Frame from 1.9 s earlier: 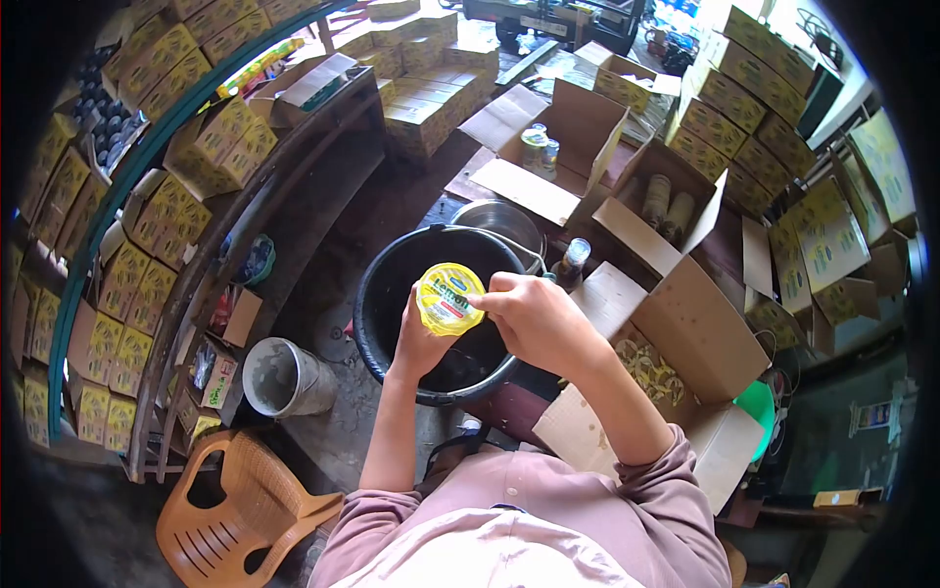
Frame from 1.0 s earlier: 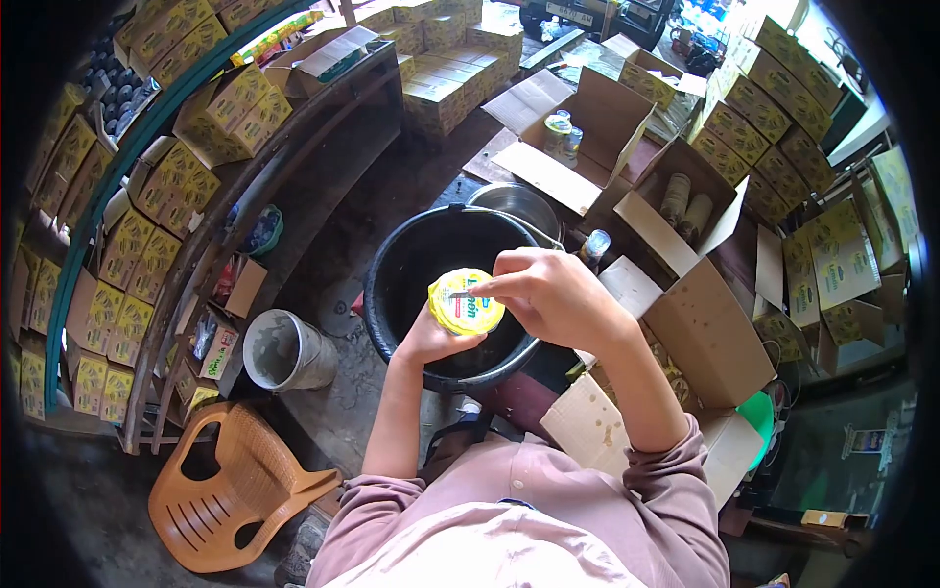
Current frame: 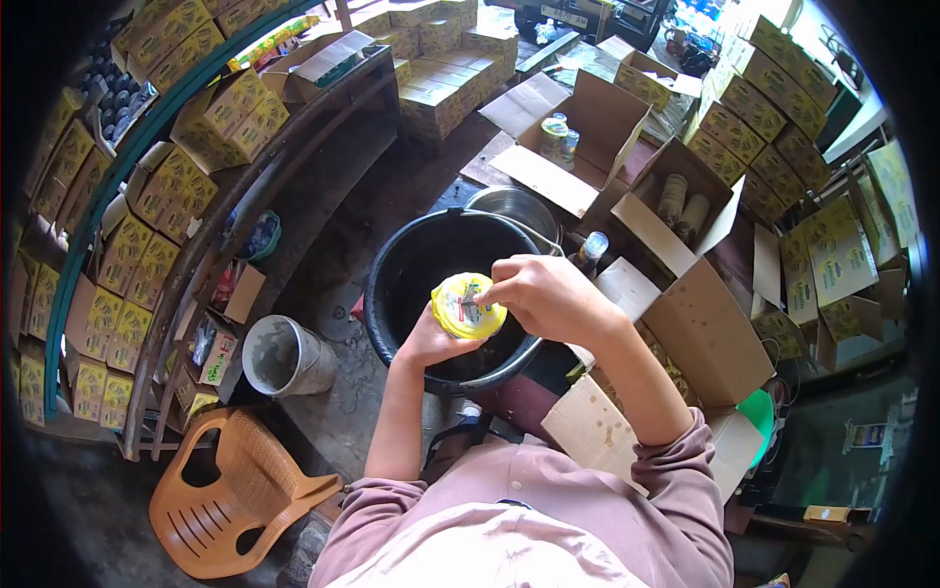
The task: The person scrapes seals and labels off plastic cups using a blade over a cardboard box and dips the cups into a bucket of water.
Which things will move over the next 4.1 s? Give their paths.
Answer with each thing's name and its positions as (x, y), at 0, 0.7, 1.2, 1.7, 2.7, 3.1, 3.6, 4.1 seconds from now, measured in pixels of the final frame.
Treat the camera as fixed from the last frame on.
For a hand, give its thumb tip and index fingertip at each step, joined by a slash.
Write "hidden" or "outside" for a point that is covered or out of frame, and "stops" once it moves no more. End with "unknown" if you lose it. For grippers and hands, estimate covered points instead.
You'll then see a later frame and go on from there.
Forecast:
clear plastic cup with yellow rim: (467, 307) (473, 306) (473, 323) (463, 286) (481, 354) (490, 321) (468, 343) (464, 356)
small metal blade: (470, 301) (501, 300) (599, 332) (680, 400) (700, 412) (719, 402) (696, 399) (698, 409)
left hand: (488, 344)/(479, 286) (487, 343)/(483, 293) (448, 343)/(447, 310) (436, 313)/(441, 263) (457, 363)/(456, 331) (473, 346)/(467, 315) (450, 353)/(450, 325) (449, 372)/(452, 345)
right hand: (505, 302)/(483, 301) (542, 298)/(517, 298) (620, 349)/(611, 331) (682, 410)/(685, 394) (696, 420)/(701, 404) (710, 417)/(726, 401) (685, 418)/(696, 406) (690, 426)/(701, 413)

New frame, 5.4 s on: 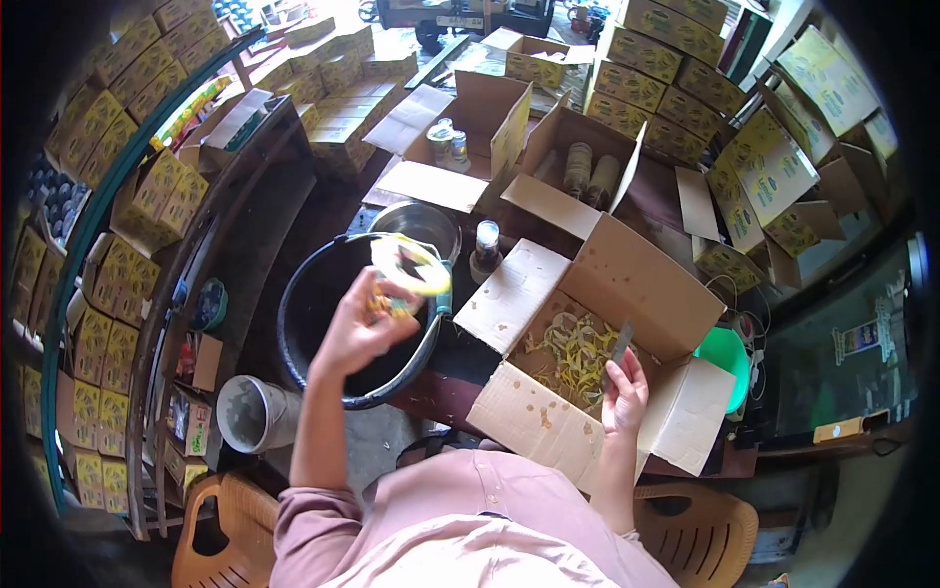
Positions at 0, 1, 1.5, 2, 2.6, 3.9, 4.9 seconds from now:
clear plastic cup with yellow rim: (402, 276) (518, 345) (518, 345) (527, 354) (535, 352) (549, 382) (558, 381)
small metal blade: (621, 344) (547, 343) (543, 343) (549, 348) (556, 352) (577, 369) (583, 371)
left hand: (409, 319)/(402, 275) (515, 372)/(504, 314) (516, 376)/(503, 318) (526, 390)/(520, 338) (533, 394)/(531, 337) (523, 434)/(561, 385) (538, 421)/(561, 352)
right hand: (612, 366)/(626, 349) (582, 364)/(579, 346) (572, 358)/(570, 345) (571, 358)/(573, 338) (596, 350)/(608, 320) (601, 356)/(616, 337) (612, 370)/(627, 353)

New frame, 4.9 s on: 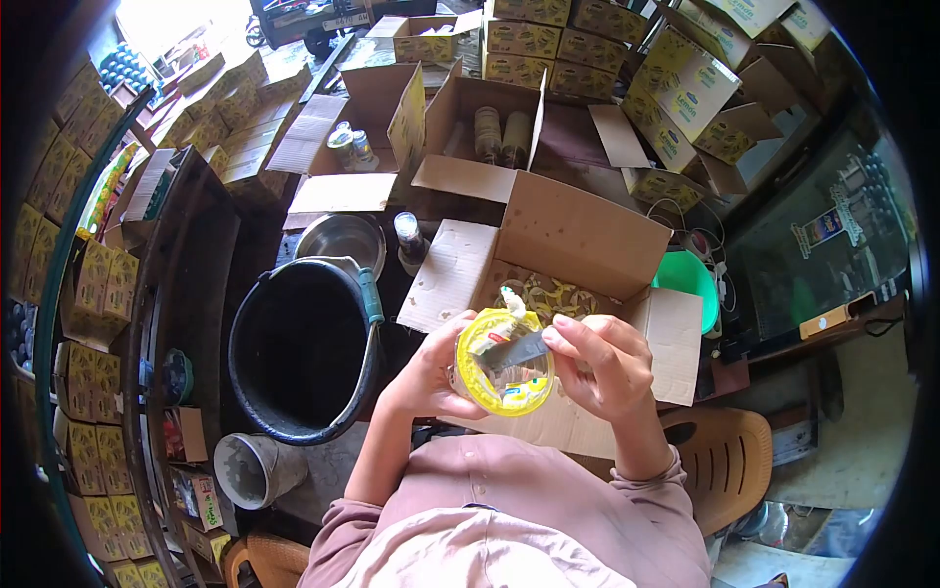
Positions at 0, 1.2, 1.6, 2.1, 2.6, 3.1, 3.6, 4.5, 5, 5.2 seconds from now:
clear plastic cup with yellow rim: (501, 363) (509, 342) (509, 348) (509, 354) (516, 363) (523, 369) (518, 333) (534, 345) (537, 344) (540, 336)
small metal blade: (515, 351) (530, 329) (532, 343) (548, 346) (549, 359) (546, 352) (568, 319) (547, 333) (554, 330) (560, 321)
left hand: (494, 409)/(495, 332) (510, 383)/(493, 319) (508, 394)/(498, 324) (518, 399)/(500, 321) (522, 413)/(525, 339) (517, 423)/(531, 349) (514, 385)/(506, 302) (529, 395)/(530, 324) (526, 393)/(539, 318) (524, 381)/(539, 309)
right hand: (550, 340)/(557, 321) (566, 327)/(564, 303) (571, 334)/(572, 314) (585, 352)/(583, 340) (581, 356)/(581, 348) (584, 354)/(583, 341) (604, 329)/(602, 318) (578, 341)/(576, 331) (581, 334)/(579, 326) (592, 328)/(590, 317)

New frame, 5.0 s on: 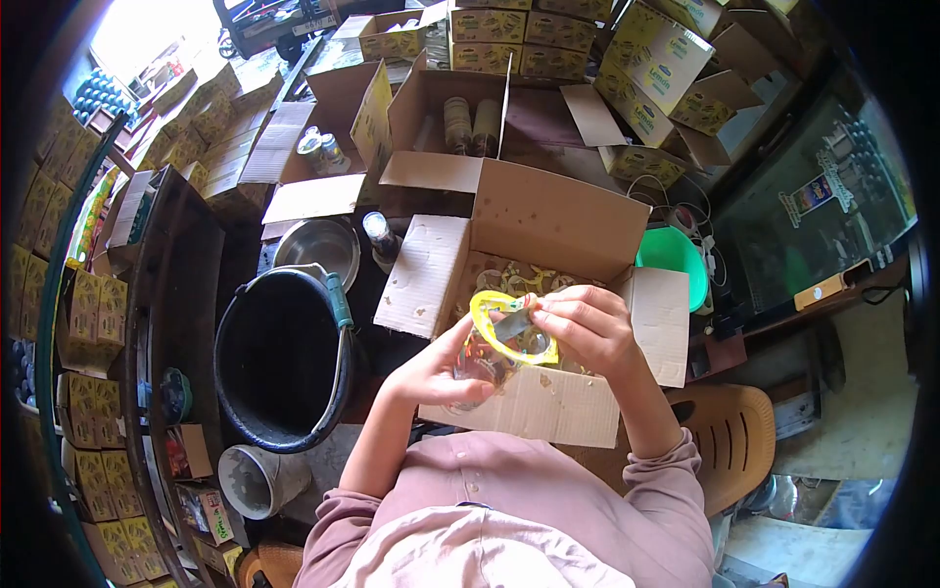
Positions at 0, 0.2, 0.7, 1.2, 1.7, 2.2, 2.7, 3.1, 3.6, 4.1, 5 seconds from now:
clear plastic cup with yellow rim: (499, 338) (502, 330) (502, 309) (507, 324) (513, 331) (508, 321) (514, 336) (513, 342) (509, 340) (505, 328) (518, 348)
small metal blade: (514, 323) (520, 314) (520, 298) (518, 313) (537, 297) (552, 312) (527, 324) (523, 333) (553, 310) (544, 313) (523, 336)
left hand: (489, 391)/(501, 311) (485, 378)/(501, 302) (504, 349)/(485, 282) (510, 371)/(508, 302) (505, 391)/(524, 317) (509, 369)/(508, 293) (509, 390)/(516, 309) (505, 398)/(519, 322) (498, 399)/(520, 329) (498, 388)/(507, 309) (519, 391)/(511, 316)
right hand: (544, 325)/(539, 317) (556, 318)/(551, 307) (568, 312)/(559, 295) (555, 318)/(548, 303) (568, 298)/(561, 291) (594, 326)/(586, 311) (567, 326)/(564, 316) (559, 329)/(557, 321) (559, 318)/(564, 313) (587, 320)/(577, 309) (572, 337)/(568, 330)

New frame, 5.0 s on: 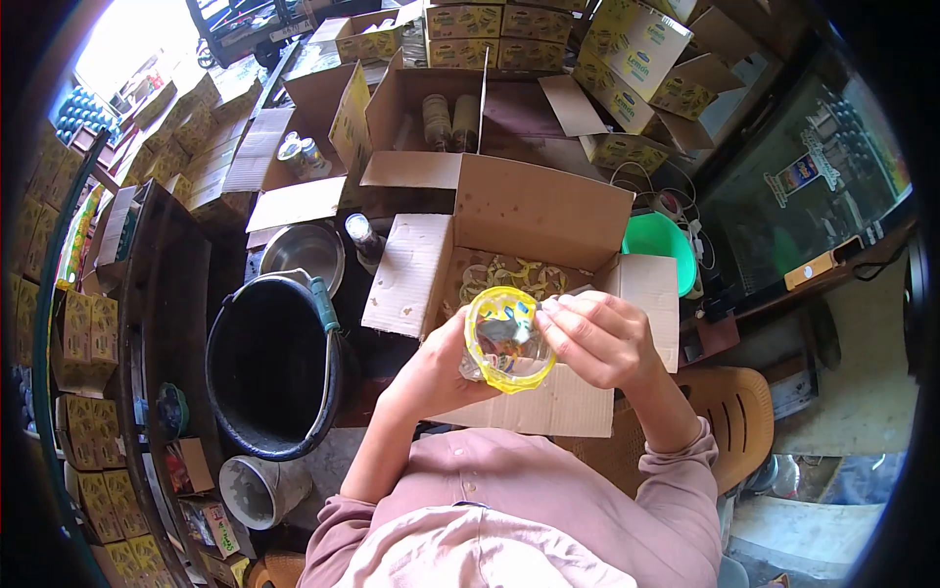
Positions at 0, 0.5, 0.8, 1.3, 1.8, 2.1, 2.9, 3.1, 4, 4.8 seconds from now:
clear plastic cup with yellow rim: (504, 341) (505, 347) (498, 343) (505, 347) (505, 352) (502, 346) (499, 319) (503, 310) (434, 320) (435, 298)
small metal blade: (507, 329) (506, 340) (543, 310) (533, 316) (513, 336) (509, 332) (564, 264) hidden hidden (492, 293)
left hand: (507, 385)/(494, 310) (501, 400)/(509, 327) (498, 393)/(501, 330) (500, 401)/(512, 327) (491, 408)/(522, 342) (492, 407)/(531, 361) (467, 365)/(530, 339) (493, 367)/(519, 307) (464, 353)/(434, 285) (458, 333)/(401, 275)
right hand: (556, 328)/(552, 321) (545, 337)/(544, 333) (561, 323)/(558, 318) (561, 325)/(559, 316) (555, 331)/(553, 321) (550, 326)/(552, 317) (549, 265)/(551, 253) (562, 309)/(540, 295) (547, 307)/(543, 295) (495, 313)/(501, 304)

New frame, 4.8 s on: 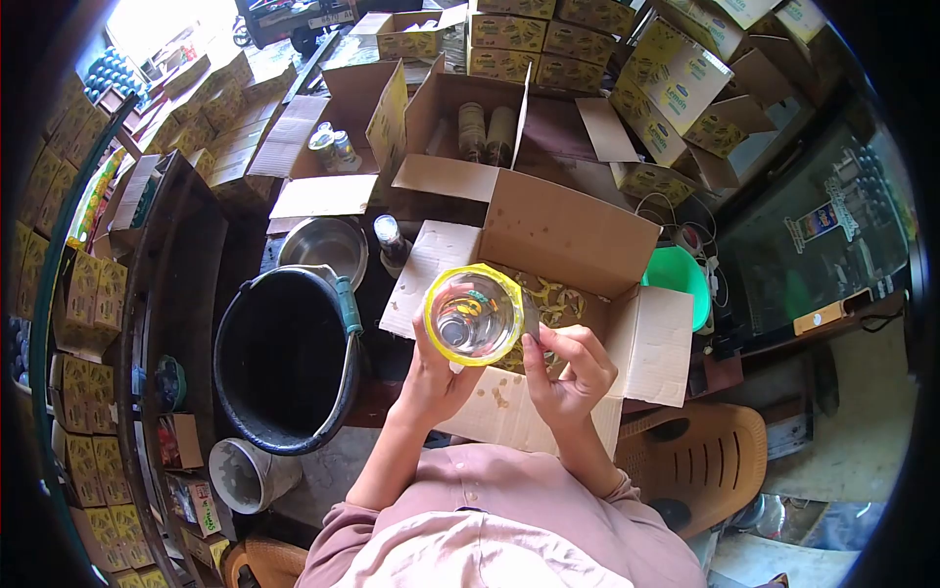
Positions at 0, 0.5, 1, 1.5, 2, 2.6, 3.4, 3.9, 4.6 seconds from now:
clear plastic cup with yellow rim: (472, 316) (476, 319) (483, 330) (480, 330) (480, 327) (500, 343) (492, 343) (509, 357) (501, 357)
small metal blade: (530, 319) (547, 324) (514, 323) (522, 326) (513, 327) (530, 328) (547, 317) (557, 315) (554, 322)
left hand: (488, 352)/(442, 290) (487, 350)/(445, 294) (497, 354)/(453, 306) (497, 356)/(449, 306) (493, 357)/(450, 309) (506, 374)/(471, 317) (502, 383)/(478, 308) (504, 393)/(497, 318) (511, 402)/(504, 326)
right hand: (529, 339)/(539, 331) (546, 335)/(550, 327) (547, 332)/(544, 325) (543, 340)/(545, 335) (538, 342)/(535, 338) (548, 341)/(550, 335) (548, 350)/(567, 326) (552, 347)/(604, 301) (550, 356)/(601, 305)

